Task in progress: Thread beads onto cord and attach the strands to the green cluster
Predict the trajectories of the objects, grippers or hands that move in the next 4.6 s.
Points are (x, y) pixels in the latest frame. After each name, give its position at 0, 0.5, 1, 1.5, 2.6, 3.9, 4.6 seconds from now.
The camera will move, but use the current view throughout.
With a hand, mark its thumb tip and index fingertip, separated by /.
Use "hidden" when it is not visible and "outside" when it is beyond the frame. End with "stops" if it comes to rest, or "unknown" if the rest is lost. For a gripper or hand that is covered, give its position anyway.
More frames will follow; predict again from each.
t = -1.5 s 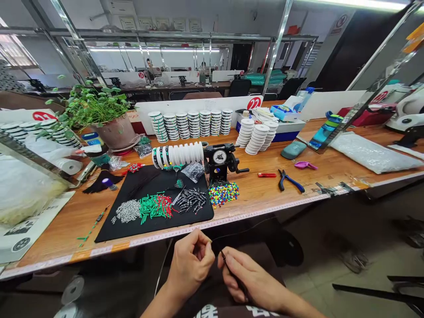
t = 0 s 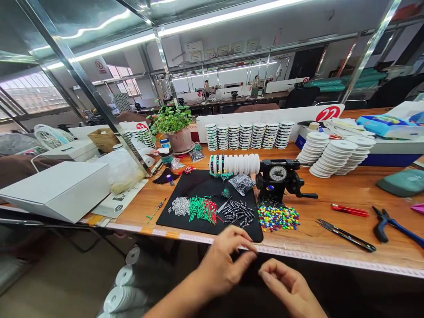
thin pale line: (258, 263) (257, 263) (255, 263) (254, 263) (266, 280) (264, 281) hidden
short black cord: hidden hidden (191, 181) (251, 261) (254, 267) (261, 278) (260, 271)
left hand: (250, 249)/(253, 252) (195, 184)/(191, 184) (193, 179)/(189, 182) (253, 256)/(254, 270) (262, 269)/(256, 267) (266, 278)/(258, 277) (267, 279)/(265, 284)
right hand: (263, 271)/(262, 281) (258, 274)/(255, 285) (256, 276)/(254, 288) (261, 264)/(256, 268) (275, 283)/(275, 297) (269, 286)/(266, 292) (269, 275)/(255, 267)

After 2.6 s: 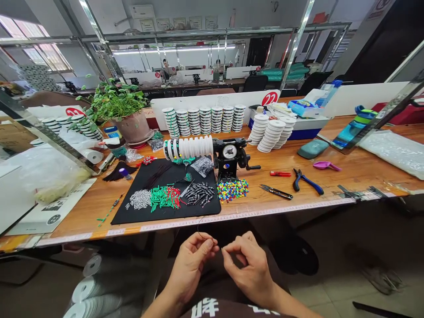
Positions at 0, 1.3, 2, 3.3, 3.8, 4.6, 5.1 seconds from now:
short black cord: (209, 241) (216, 248) (215, 243) (212, 257) (224, 259) (225, 250) (224, 249)
left hand: (215, 241)/(212, 240) (219, 247)/(214, 248) (220, 247)/(220, 251) (230, 258)/(229, 257) (221, 257)/(220, 258) (181, 204)/(184, 207) (179, 197)/(181, 200)
right hand: (226, 248)/(226, 259) (222, 252)/(220, 258) (221, 243)/(211, 241) (227, 259)/(227, 269) (228, 259)/(233, 272) (230, 252)/(233, 264) (231, 251)/(234, 265)

